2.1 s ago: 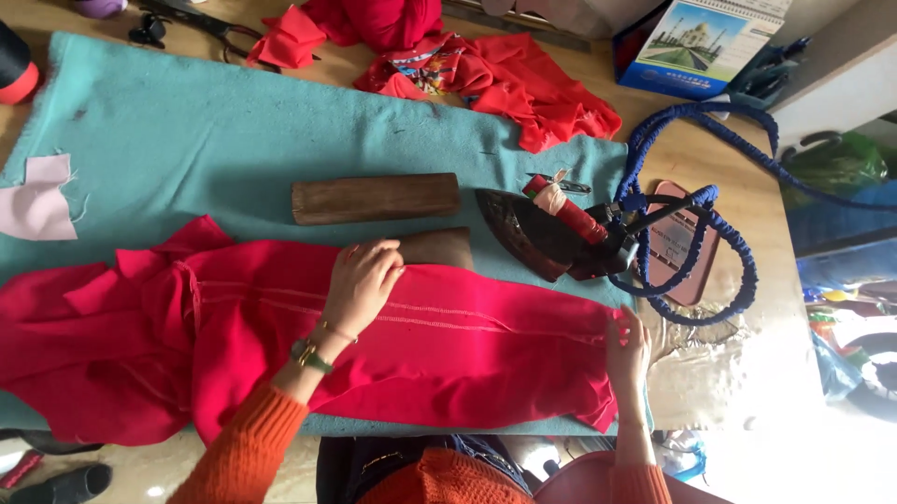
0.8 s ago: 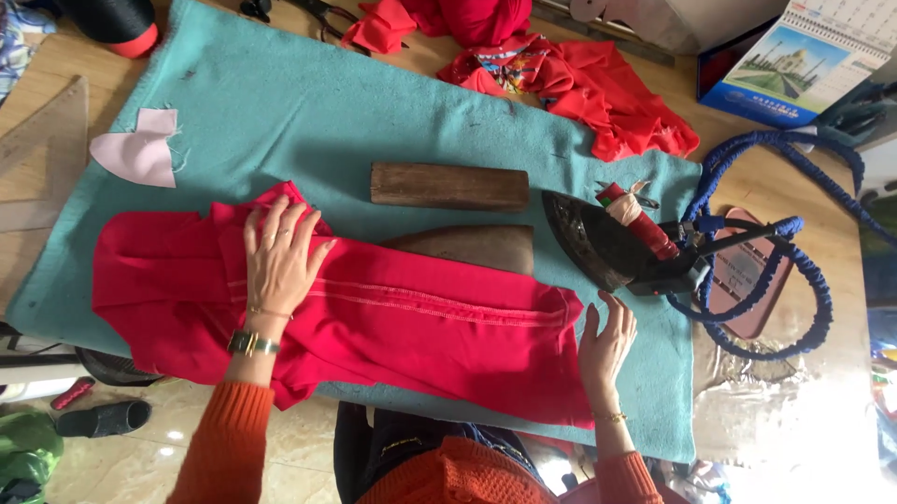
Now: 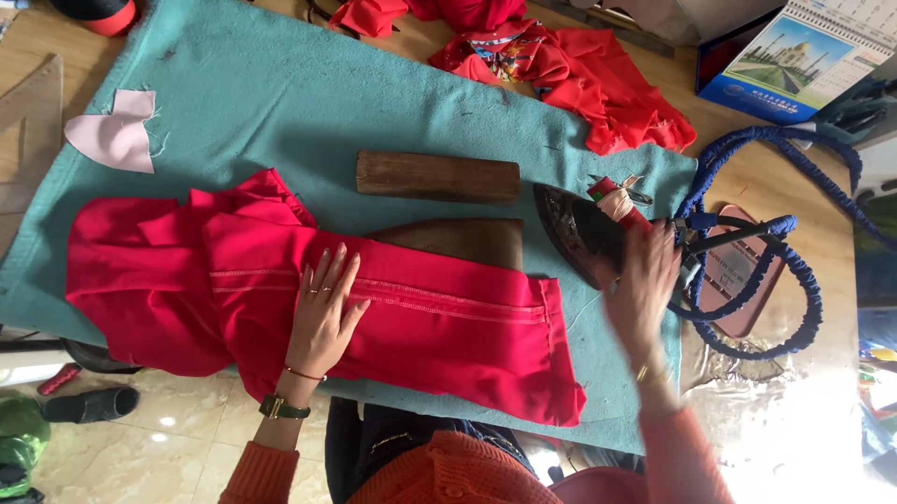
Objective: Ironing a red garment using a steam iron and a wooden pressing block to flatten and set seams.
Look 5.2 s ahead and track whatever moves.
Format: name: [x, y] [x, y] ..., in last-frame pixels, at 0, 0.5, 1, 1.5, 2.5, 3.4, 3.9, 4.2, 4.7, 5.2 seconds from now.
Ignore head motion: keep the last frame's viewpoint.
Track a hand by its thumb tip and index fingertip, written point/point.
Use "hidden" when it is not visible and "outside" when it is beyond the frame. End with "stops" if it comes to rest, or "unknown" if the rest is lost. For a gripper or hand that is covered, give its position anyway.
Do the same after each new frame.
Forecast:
red garment: [315, 301] [311, 299] [296, 299] [297, 307] [298, 302] [308, 296] stops
black steam iron with red handle: [610, 235] [601, 266] [491, 333] [397, 300] [397, 298] [632, 383] [669, 338] [643, 312] [642, 311] [649, 315]
rectangular wooden pressing block: [437, 176] [437, 176] [437, 176] [437, 176] [437, 176] [437, 176] [437, 176] [427, 174] [405, 304] [416, 235]
left hand: [369, 301]/[361, 259] [358, 312]/[346, 271] [330, 308]/[320, 266] [275, 281]/[266, 251] [267, 275]/[246, 247] [271, 264]/[247, 236] [430, 200]/[444, 147] [435, 201]/[440, 144] [417, 333]/[432, 271] [425, 262]/[440, 204]
right hand: [589, 269]/[622, 231] [593, 243]/[601, 220] [467, 342]/[479, 291] [360, 306]/[380, 266] [357, 306]/[380, 266] [619, 356]/[623, 339] [639, 300]/[662, 297] [628, 274]/[646, 271] [631, 280]/[654, 271] [585, 350]/[612, 317]

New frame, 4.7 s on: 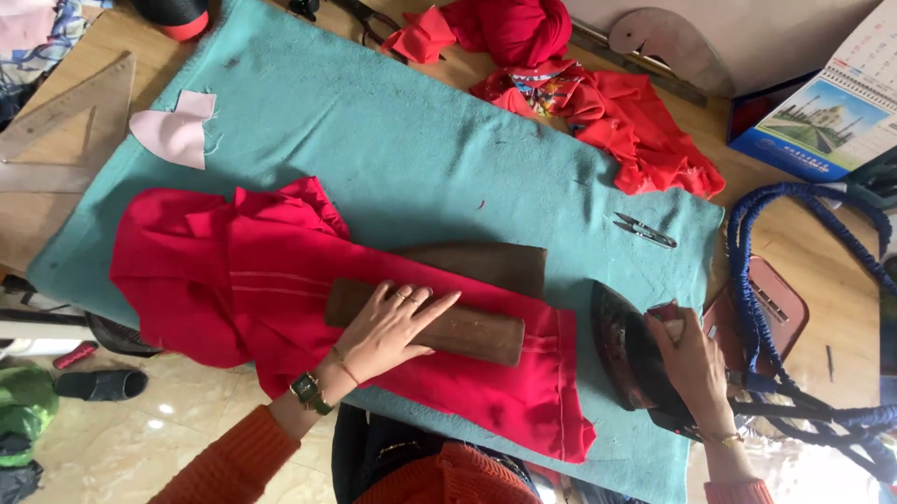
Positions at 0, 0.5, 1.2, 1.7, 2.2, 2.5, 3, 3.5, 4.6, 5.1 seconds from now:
black steam iron with red handle: [659, 357] [666, 362] [666, 362] [666, 362] [666, 362] [666, 362] [666, 362] [662, 357] [541, 336] [481, 325]
rectangular wooden pressing block: [426, 322] [443, 256] [474, 209] stops
left hand: [434, 352]/[456, 293] [448, 283]/[470, 229] [451, 252]/[438, 248] [403, 310]/[399, 298] [326, 308]/[316, 274] [365, 262]/[357, 232] [401, 325]/[399, 281] [395, 334]/[385, 291] [367, 329]/[358, 287] [356, 321]/[356, 287]
right hand: [650, 324]/[675, 318] [598, 390]/[628, 359] [580, 412]/[597, 383] [555, 314]/[547, 298] [566, 349]/[566, 340] [546, 271]/[549, 255] [513, 338]/[524, 291] [656, 332]/[658, 314] [523, 344]/[536, 309] [453, 331]/[469, 295]

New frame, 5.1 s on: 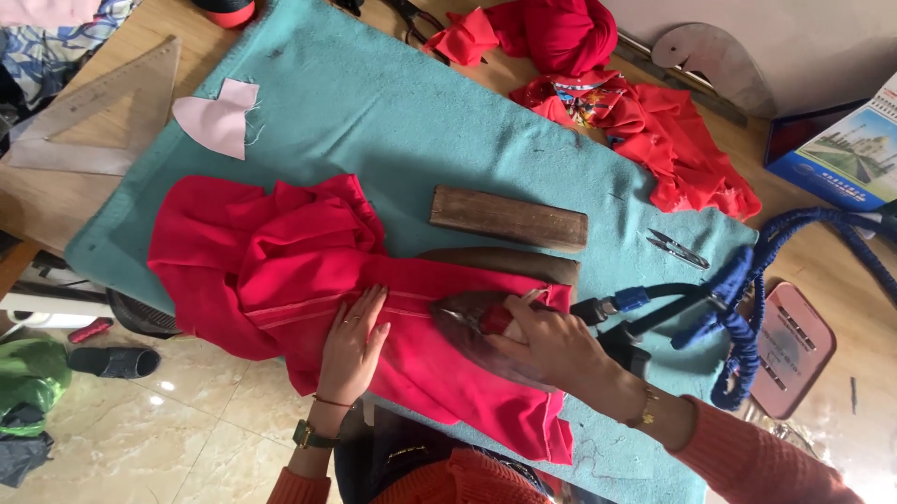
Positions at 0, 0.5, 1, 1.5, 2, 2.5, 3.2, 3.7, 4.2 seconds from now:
black steam iron with red handle: [516, 339] [601, 373] [677, 436] [673, 376] [678, 360] [684, 364] stops
rectangular wooden pressing block: [509, 218] [509, 218] [509, 218] [499, 215] [511, 324] [505, 277] [497, 199] stops
left hand: [388, 326]/[388, 291] [385, 323]/[385, 290] [445, 264]/[440, 231] [502, 241]/[510, 195] [512, 353]/[532, 297] [512, 300]/[522, 248] [553, 284]/[547, 274] [557, 330]/[555, 325] [363, 292]/[364, 281]
right hand: [487, 343]/[503, 307] [584, 365]/[603, 342] [670, 400]/[681, 392] [662, 332]/[678, 337] [673, 318]/[691, 320] [606, 389]/[639, 358] [575, 381]/[576, 362] [561, 370]/[568, 345] [493, 410]/[502, 398]

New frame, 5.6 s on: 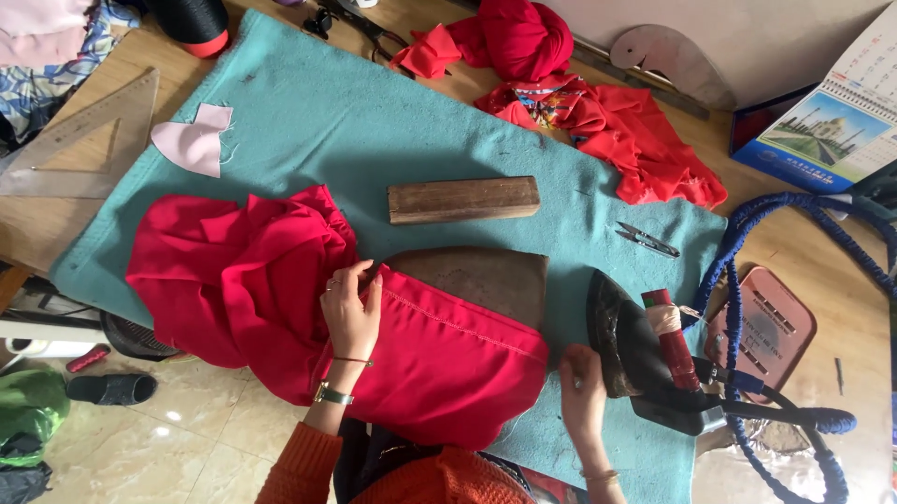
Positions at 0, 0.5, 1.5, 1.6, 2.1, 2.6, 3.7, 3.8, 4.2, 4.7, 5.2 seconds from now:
black steam iron with red handle: [653, 347] [653, 347] [504, 349] [470, 334] [469, 323] [508, 340] [591, 382] [618, 404] [660, 421] [661, 397] [659, 373]
rectangular wooden pressing block: [464, 199] [464, 199] [464, 199] [464, 199] [464, 199] [464, 199] [396, 247] [432, 276] [467, 318] [471, 320] [472, 199]
left hand: [377, 276]/[370, 266] [399, 308]/[397, 275] [371, 285]/[384, 277] [358, 279]/[381, 275] [327, 247]/[337, 230] [462, 221]/[471, 174] [377, 296]/[359, 230] [409, 314]/[412, 252] [459, 338]/[490, 292] [469, 344]/[494, 290] [483, 226]/[488, 176]
right hand: [565, 364]/[570, 349] [511, 389]/[516, 345] [485, 352]/[494, 309] [444, 331]/[455, 293] [441, 310]/[459, 281] [483, 336]/[502, 303] [577, 370]/[589, 342] [610, 386]/[621, 362] [655, 401]/[665, 383] [659, 370]/[671, 359] [654, 336]/[671, 333]

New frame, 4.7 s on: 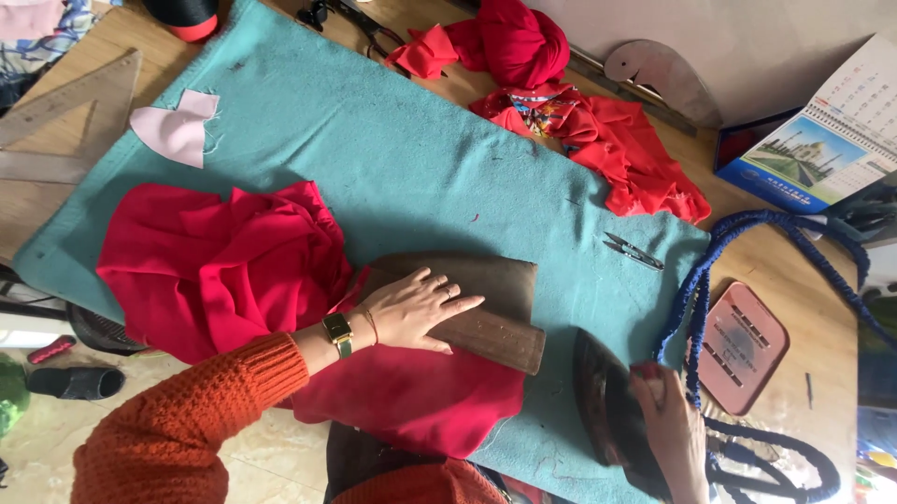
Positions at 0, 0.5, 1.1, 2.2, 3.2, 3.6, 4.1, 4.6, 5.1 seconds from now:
red garment: [301, 315] [301, 315] [301, 315] [265, 319] [314, 322] stops
black steam iron with red handle: [638, 409] [637, 386] [638, 385] [639, 392] [639, 392] [639, 392] [633, 390] [574, 386] [436, 309]
rectangular wooden pressing block: [455, 326] [461, 204] stops
left hand: [451, 351]/[479, 297] [470, 232]/[478, 182] [473, 298]/[460, 297] [275, 485]/[260, 476] [373, 281]/[369, 261] [368, 286]/[346, 271] [360, 285]/[348, 271] [358, 289]/[349, 275] [352, 285]/[347, 271]
right hand: [637, 383]/[648, 371] [634, 349]/[650, 346] [635, 350]/[660, 334] [456, 447]/[473, 415] [541, 328]/[549, 310] [529, 331]/[525, 329] [625, 354]/[666, 337] [571, 376]/[574, 351] [400, 296]/[422, 273]

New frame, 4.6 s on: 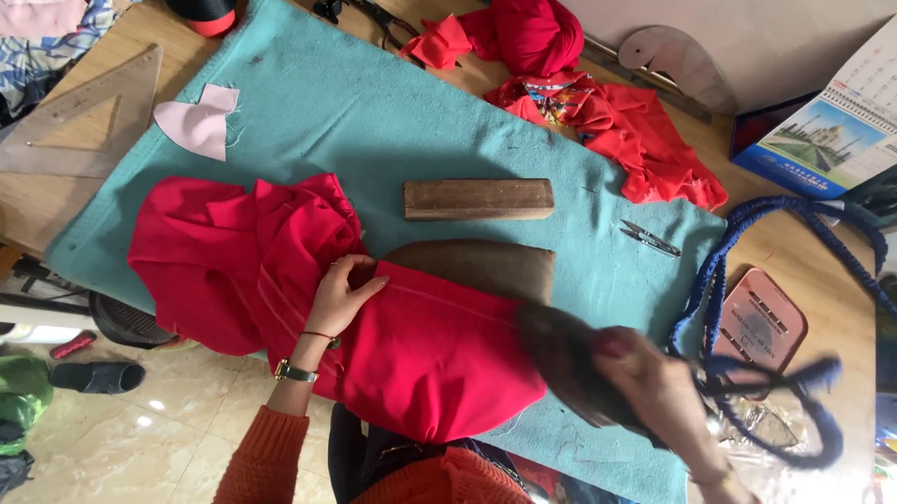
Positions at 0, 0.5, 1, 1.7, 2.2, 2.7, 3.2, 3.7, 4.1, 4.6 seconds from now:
black steam iron with red handle: [603, 371] [466, 295] [549, 335] [512, 314] [612, 367] [668, 412] [667, 412] [668, 409] [678, 416] [678, 416]
rectangular wooden pressing block: [478, 199] [478, 199] [478, 199] [478, 199] [478, 199] [475, 199] [481, 270] [473, 303] [473, 217] [469, 201]
left hand: [385, 279]/[375, 266] [377, 275]/[371, 262] [376, 276]/[371, 263] [372, 273]/[372, 258] [375, 255]/[379, 237] [490, 229]/[501, 179] [493, 298]/[521, 257] [482, 329]/[517, 290] [483, 244]/[509, 208] [493, 265]/[497, 250]
right hand: [599, 361]/[601, 337] [430, 283]/[450, 261] [530, 327]/[547, 305] [487, 309]/[507, 282] [604, 352]/[621, 342] [662, 384]/[671, 379] [663, 386]/[678, 380] [682, 386]/[711, 349] [652, 416]/[669, 379] [619, 426]/[637, 394]

